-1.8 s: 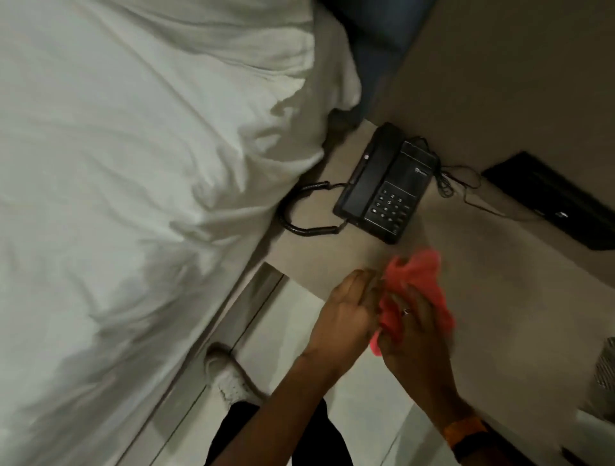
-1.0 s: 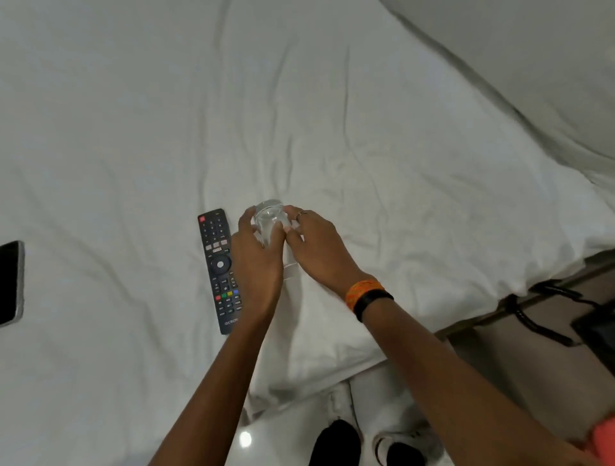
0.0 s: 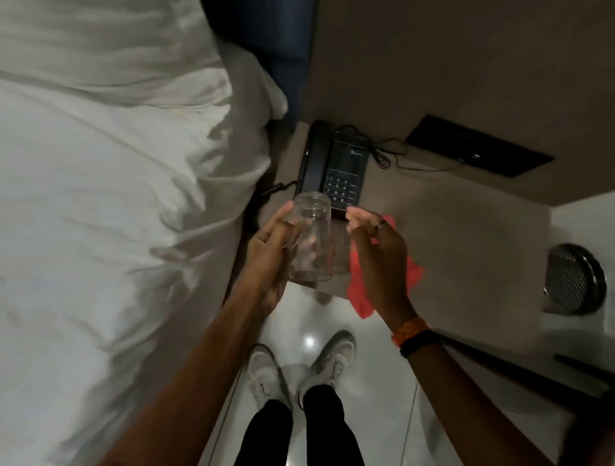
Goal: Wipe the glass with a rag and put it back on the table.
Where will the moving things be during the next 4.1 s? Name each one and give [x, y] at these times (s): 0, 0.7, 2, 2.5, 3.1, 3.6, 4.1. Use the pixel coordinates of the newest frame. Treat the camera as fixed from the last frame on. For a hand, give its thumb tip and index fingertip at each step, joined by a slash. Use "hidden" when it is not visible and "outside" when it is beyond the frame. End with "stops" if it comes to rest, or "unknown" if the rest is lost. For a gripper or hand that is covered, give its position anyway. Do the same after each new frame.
red cleaning rag: [381, 269] [360, 261] [372, 283] [372, 286] [362, 303] [355, 316] [379, 278]
clear drinking glass: [310, 236] [345, 272] [360, 277] [357, 270] [353, 261] [356, 247] [380, 244]
left hand: [300, 215]/[300, 207] [351, 260]/[347, 248] [353, 260]/[360, 246] unknown
right hand: [356, 228]/[352, 216] [369, 257]/[368, 235] [385, 250]/[377, 239] [385, 262]/[364, 267] unknown

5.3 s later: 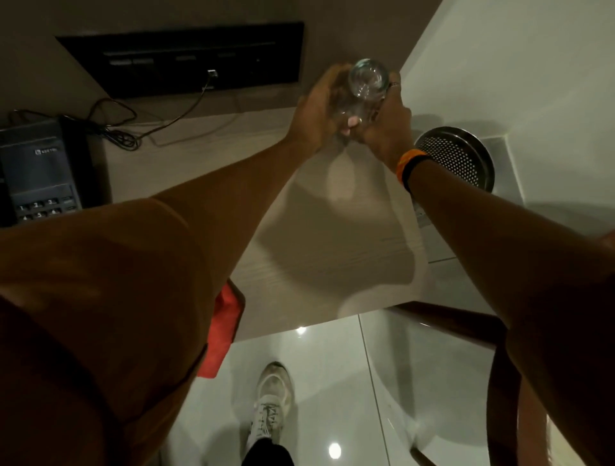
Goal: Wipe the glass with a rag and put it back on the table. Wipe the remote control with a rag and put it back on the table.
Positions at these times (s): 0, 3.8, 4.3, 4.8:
red cleaning rag: [219, 327] hidden outside outside

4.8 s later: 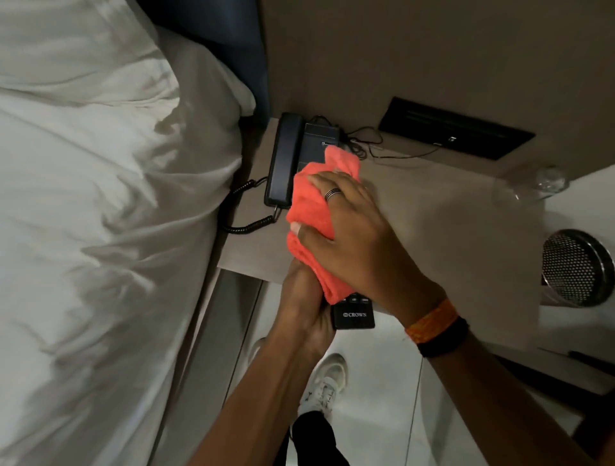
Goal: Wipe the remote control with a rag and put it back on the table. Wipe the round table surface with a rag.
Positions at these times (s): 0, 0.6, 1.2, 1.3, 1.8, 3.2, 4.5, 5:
red cleaning rag: [315, 219] [337, 246] [344, 297] [371, 281] [392, 303] [383, 284] outside outside
black remote control: [346, 274] [340, 216] [325, 186] [333, 207] [384, 242] [459, 230] [459, 235] [459, 235]
left hand: [317, 234]/[344, 231] [331, 220]/[358, 221] [316, 183]/[324, 173] [324, 201]/[331, 191] [390, 237]/[396, 230] [404, 241]/[401, 230] outside outside
right hand: [304, 221]/[317, 178] [339, 246]/[334, 230] [353, 276]/[351, 266] [345, 274]/[354, 263] [412, 247]/[408, 240] [452, 255]/[456, 244] outside outside

